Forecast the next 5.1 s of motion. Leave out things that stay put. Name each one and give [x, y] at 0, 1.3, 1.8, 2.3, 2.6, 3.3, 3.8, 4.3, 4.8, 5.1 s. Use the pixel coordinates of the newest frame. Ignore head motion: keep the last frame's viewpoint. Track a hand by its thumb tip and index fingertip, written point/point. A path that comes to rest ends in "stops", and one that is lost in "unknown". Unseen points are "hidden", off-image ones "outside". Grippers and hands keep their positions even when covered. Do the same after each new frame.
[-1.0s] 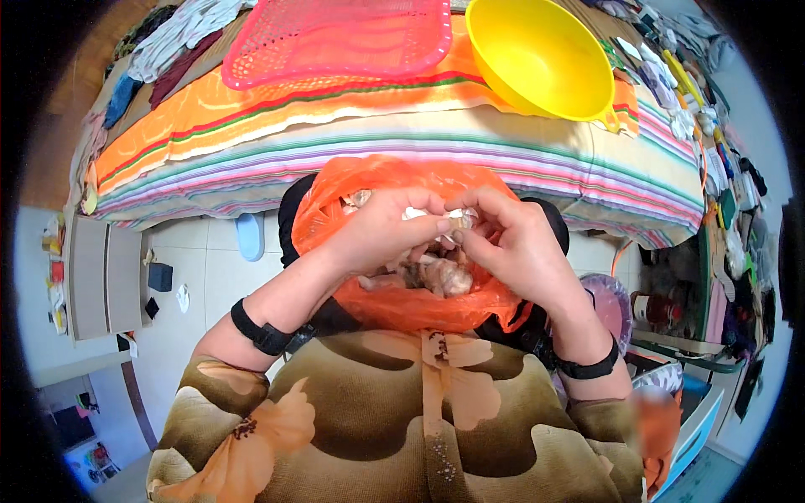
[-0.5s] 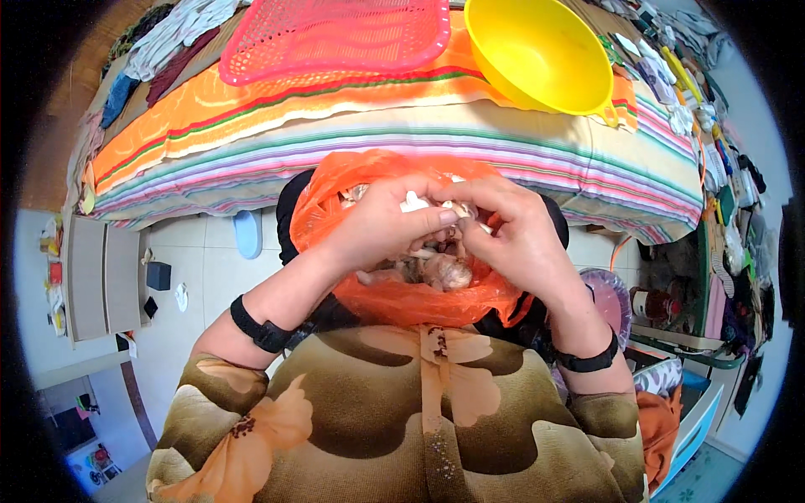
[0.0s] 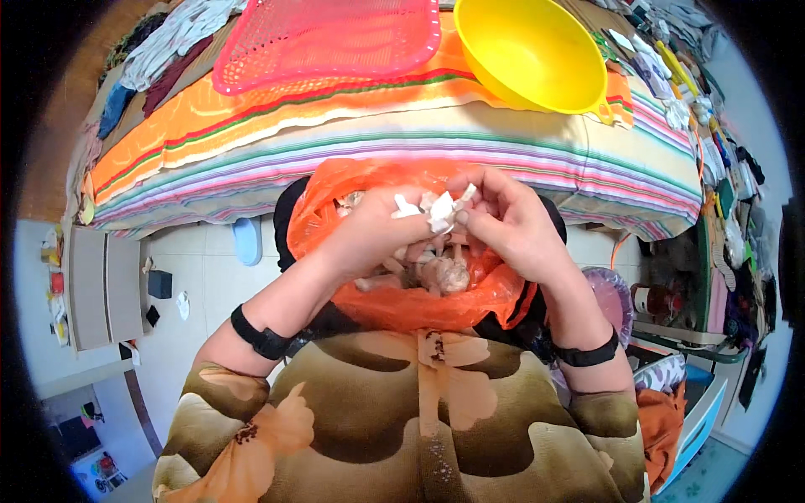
garlic bulb: [434, 213] [430, 228] [423, 234] [423, 228] [428, 234] [435, 230] [430, 228] [433, 233] stops
purple lined trash bin: [608, 306] [584, 325] [584, 325] [584, 325] [584, 325] [584, 325] [584, 325] [584, 312] [596, 270] [592, 277]
stool with patterned cushion and orange cloth: [659, 402] [659, 402] [659, 402] [652, 421] [648, 423] [640, 416] [627, 415] [627, 411] [627, 411] [633, 416]
left hand: [445, 218]/[447, 225] [441, 233]/[455, 223] [437, 240]/[448, 231] [435, 235]/[446, 231] [436, 240]/[447, 235] [439, 235]/[450, 234] [438, 234]/[448, 231] [439, 240]/[448, 238] stops
right hand: [461, 215]/[454, 195] [611, 294]/[616, 290] [587, 295]/[595, 295] [626, 398]/[629, 392] [618, 386]/[621, 384] [599, 419]/[604, 414] [583, 402]/[588, 409] [585, 357]/[600, 361] [603, 326]/[598, 329] [635, 343]/[642, 334]

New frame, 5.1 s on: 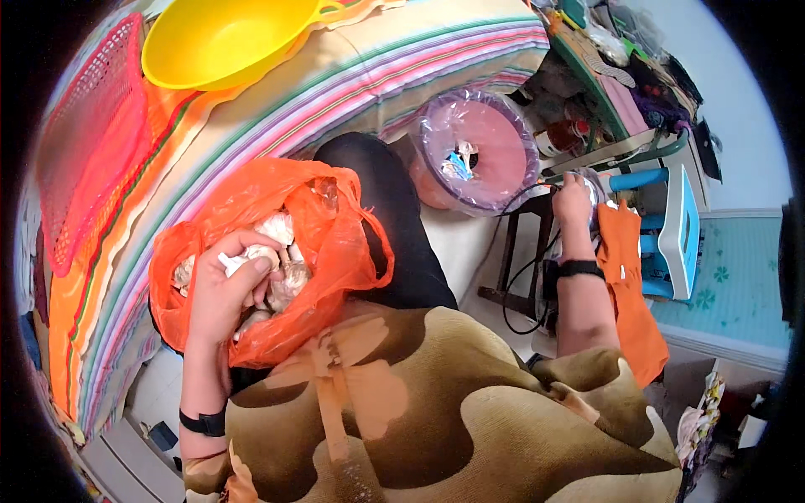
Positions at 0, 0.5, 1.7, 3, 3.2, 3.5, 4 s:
garlic bulb: [255, 259] [249, 263] [232, 271] [257, 271] [259, 268] [258, 272] [254, 274]
stool with patterned cushion and orange cloth: [606, 251] [599, 248] [558, 312] [558, 312] [558, 312] [561, 309] [566, 306]
left hand: [262, 260]/[271, 248] [260, 263]/[267, 252] [242, 271]/[250, 260] [269, 271]/[278, 262] [269, 271]/[279, 261] [267, 273]/[277, 262] [266, 277]/[273, 265]
right hand: [558, 186]/[560, 173] [530, 199]/[533, 197] [474, 293]/[477, 306] [611, 232]/[612, 215] [522, 255]/[513, 236] [498, 264]/[491, 262] [502, 294]/[487, 289]

